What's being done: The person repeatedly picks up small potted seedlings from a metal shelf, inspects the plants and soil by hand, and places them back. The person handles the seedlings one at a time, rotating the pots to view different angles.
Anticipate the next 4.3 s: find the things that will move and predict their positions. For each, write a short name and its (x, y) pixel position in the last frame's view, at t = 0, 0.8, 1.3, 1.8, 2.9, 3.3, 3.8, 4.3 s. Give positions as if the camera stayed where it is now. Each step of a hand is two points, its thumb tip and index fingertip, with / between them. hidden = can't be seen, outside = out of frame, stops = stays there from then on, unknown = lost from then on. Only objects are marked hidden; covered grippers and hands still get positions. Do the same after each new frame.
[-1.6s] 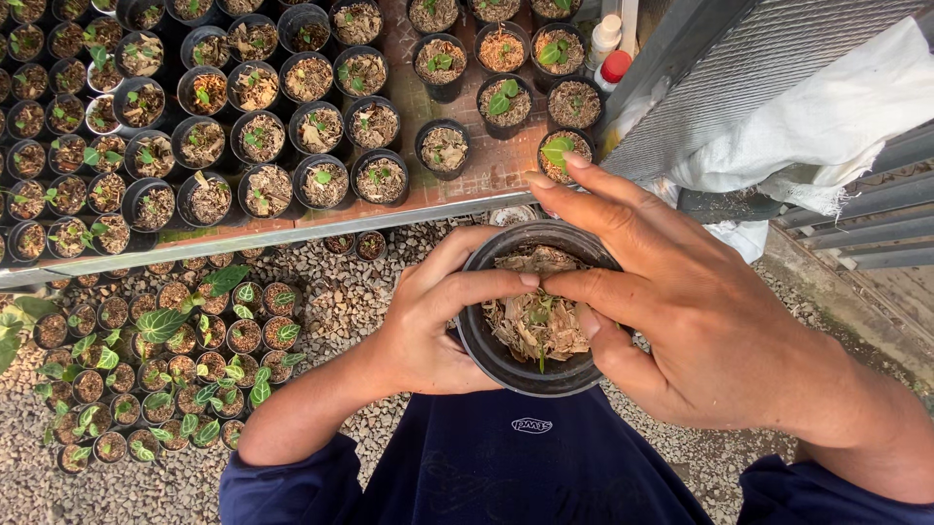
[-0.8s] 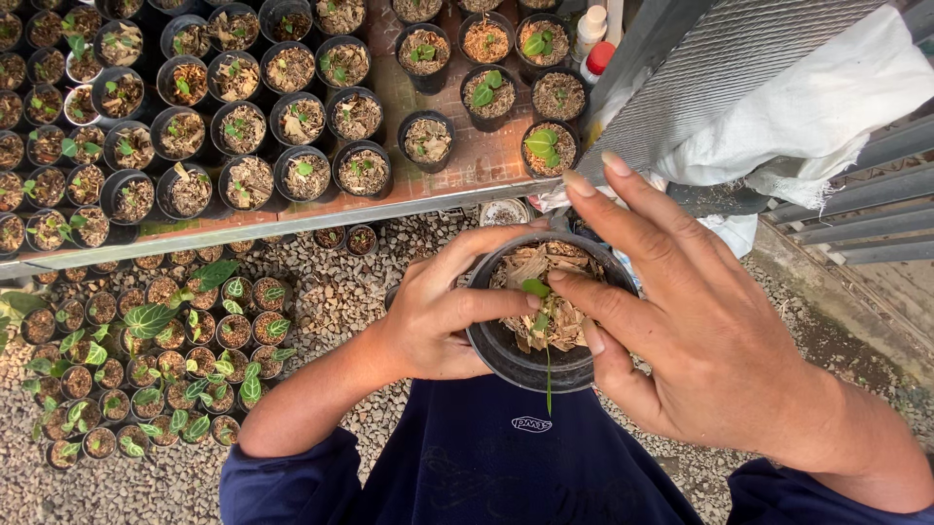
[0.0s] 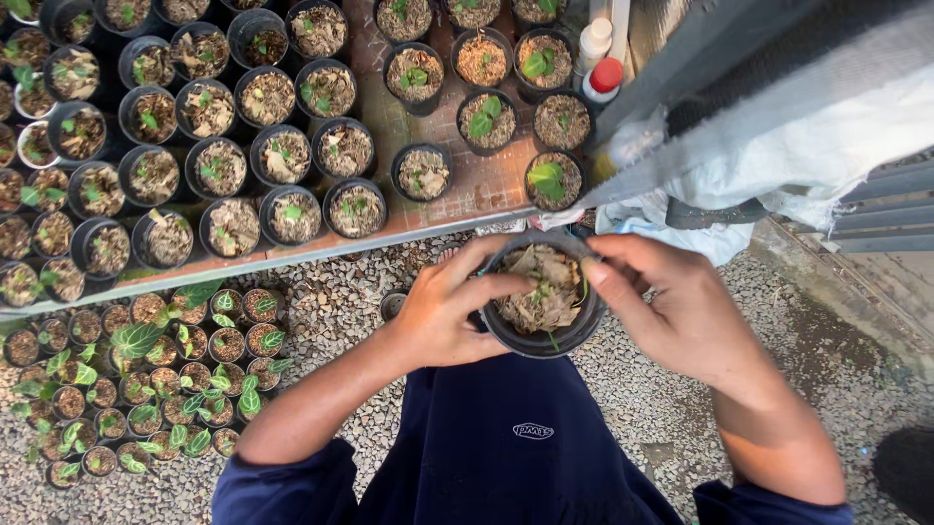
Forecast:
black pot with thin seedling and wood chips: (541, 293) outside outside hidden hidden hidden hidden hidden
black pot with green-leaved seedling: (414, 76) (414, 76) (414, 76) (414, 76) (444, 102) (518, 170) (625, 241) (635, 235)
left hand: (524, 334)/(527, 279) (450, 145)/(441, 86) (421, 116)/(410, 69) (418, 124)/(406, 87) (462, 145)/(410, 45) (528, 238)/(482, 46) (660, 339)/(622, 150) (598, 261)/(585, 211)
right hand: (591, 269)/(587, 246) outside outside outside (543, 213)/(551, 192) (509, 247)/(554, 121) (593, 306)/(625, 181) (588, 277)/(686, 202)

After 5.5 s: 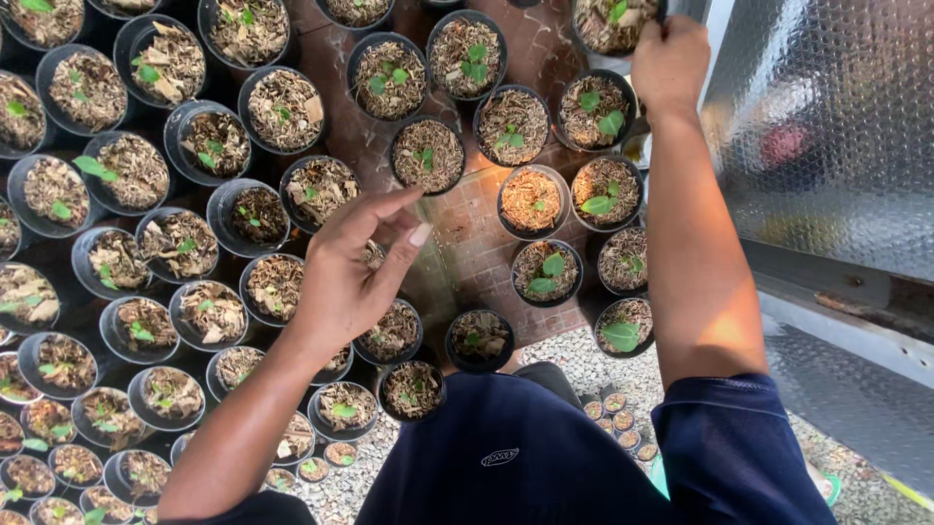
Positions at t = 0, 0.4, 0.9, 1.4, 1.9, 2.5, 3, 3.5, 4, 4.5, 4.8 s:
black pot with green-leaved seedling: (616, 20) (590, 35) (583, 40) hidden hidden hidden hidden hidden hidden hidden hidden
black pot with tiny seedling and bark chips: (479, 340) (479, 340) (479, 340) (479, 340) (481, 332) outside outside outside (610, 399) (619, 328) (645, 340)
left hand: (423, 234)/(419, 192) (422, 226)/(418, 186) (416, 226)/(412, 185) (424, 261)/(420, 229) (468, 301)/(474, 289) (530, 428)/(541, 413) outside/(608, 514) (633, 492)/(639, 464) (515, 331)/(513, 317) (542, 302)/(533, 287) (542, 322)/(520, 298)
right hand: (654, 24)/(651, 38) (628, 44)/(626, 54) (625, 40)/(625, 46) (645, 89)/(644, 87) (576, 397)/(575, 388) (606, 498)/(651, 444) outside outside (674, 432)/(699, 408) (652, 395)/(668, 374) (652, 381)/(664, 362)

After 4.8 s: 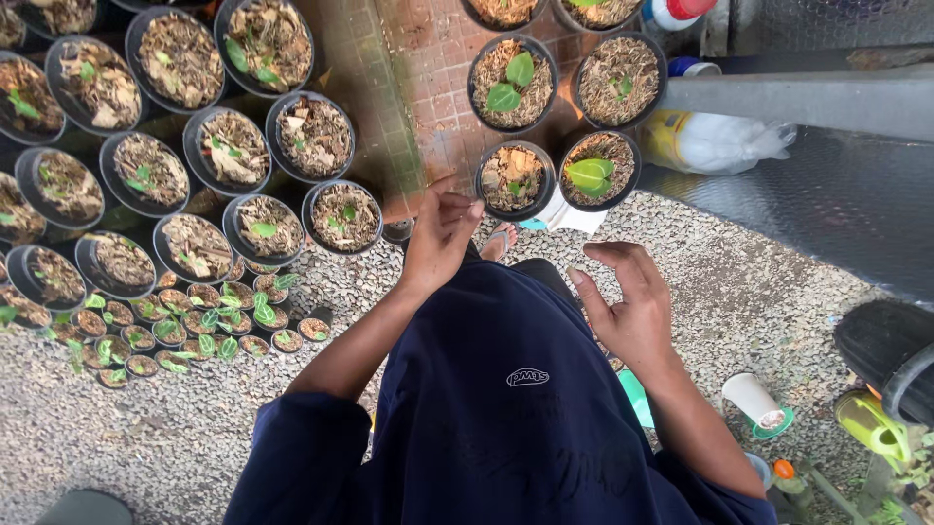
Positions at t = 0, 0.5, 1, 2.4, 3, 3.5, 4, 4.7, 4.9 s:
black pot with three-leaf seedling and husks: outside outside outside (454, 264) (545, 399) (575, 472) outside outside outside
left hand: (476, 211)/(458, 185) (433, 147)/(416, 106) (452, 65)/outside (429, 362)/(184, 213) outside outside outside outside outside
right hand: (573, 273)/(588, 253) (563, 274)/(569, 252) (520, 240)/(525, 219) (488, 290)/(546, 209) (561, 439)/(583, 332) (604, 520)/(631, 411) outside outside outside

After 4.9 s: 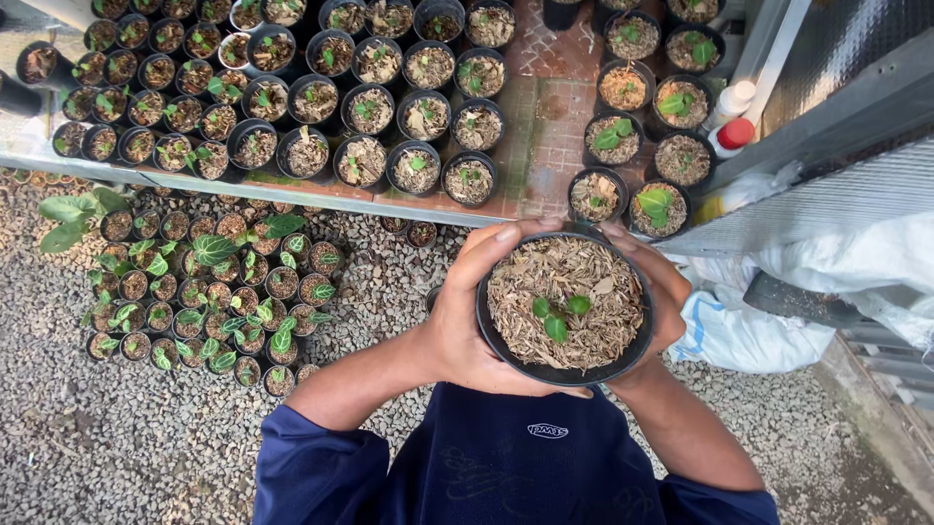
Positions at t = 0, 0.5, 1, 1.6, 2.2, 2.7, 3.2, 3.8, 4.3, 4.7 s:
black pot with three-leaf seedling and husks: (565, 306) (568, 317) (577, 260) (599, 257) (491, 240) (361, 213) (365, 212) (395, 196) (294, 186) (68, 197)
left hand: (574, 395)/(506, 236) (566, 384)/(532, 258) (596, 335)/(540, 205) (618, 323)/(575, 251) (494, 300)/(416, 183) (376, 256)/(321, 179) (393, 258)/(350, 191) (407, 236)/(353, 163) (249, 211)/(250, 194) (22, 234)/(43, 225)
right hand: (572, 295)/(625, 263) (609, 269)/(627, 249) (591, 294)/(625, 265) (618, 272)/(625, 267) (487, 305)/(535, 195) (390, 247)/(423, 172) (358, 219)/(361, 171) (387, 161)/(375, 158) (253, 150)/(242, 139) (170, 183)/(149, 155)

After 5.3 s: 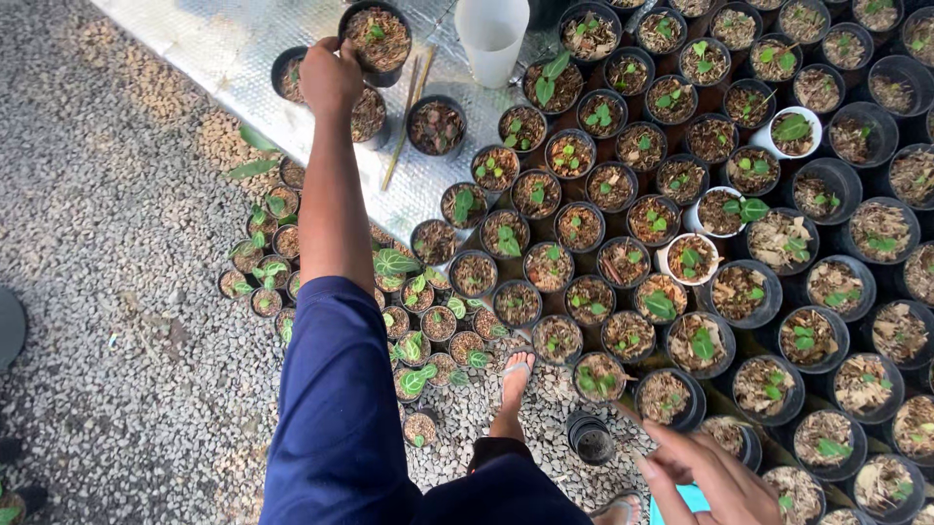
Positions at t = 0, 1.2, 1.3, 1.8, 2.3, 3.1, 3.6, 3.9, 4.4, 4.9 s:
black pot with three-leaf seedling and husks: (376, 39) (354, 43) (356, 34) (577, 14) stops
left hand: (347, 39)/(337, 42) (329, 67)/(337, 75) (330, 56)/(336, 64) (347, 69)/(336, 78) (390, 43)/(383, 39) (427, 22)/(413, 10) (711, 233)/(702, 219) outside outside outside
right hand: (644, 454)/(652, 422) (610, 404)/(613, 377) (610, 405)/(613, 381) (611, 415)/(620, 396) (635, 431)/(647, 408) (668, 423)/(698, 392) outside outside outside/(904, 465) outside

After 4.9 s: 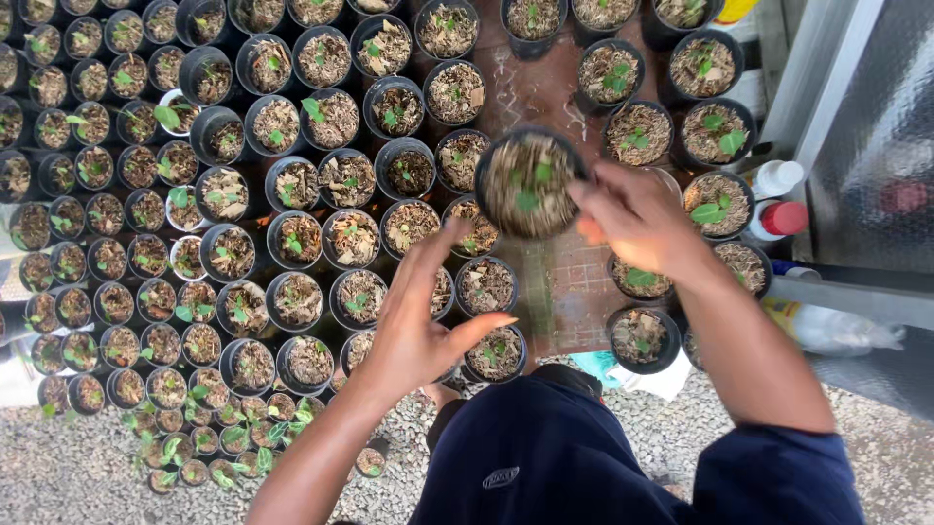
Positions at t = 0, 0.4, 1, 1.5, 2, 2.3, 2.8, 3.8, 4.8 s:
black pot with small leafy seedling and husks: (531, 184) (537, 369) (505, 459) (485, 483) (466, 478) (480, 443) (581, 329) (569, 245) (585, 257)
left hand: (508, 325)/(455, 226) (533, 406)/(452, 292) (532, 451)/(415, 432) (530, 455)/(403, 408) (520, 455)/(365, 448) (526, 445)/(368, 406) (539, 299)/(552, 280) (538, 224)/(565, 212) (564, 243)/(569, 231)
right hand: (581, 187)/(589, 204) (603, 327)/(665, 341) (573, 397)/(628, 395) (554, 472)/(611, 455) (524, 438)/(566, 421) (525, 377)/(559, 368) (623, 310)/(645, 318) (686, 344)/(694, 349) (681, 320)/(691, 320)

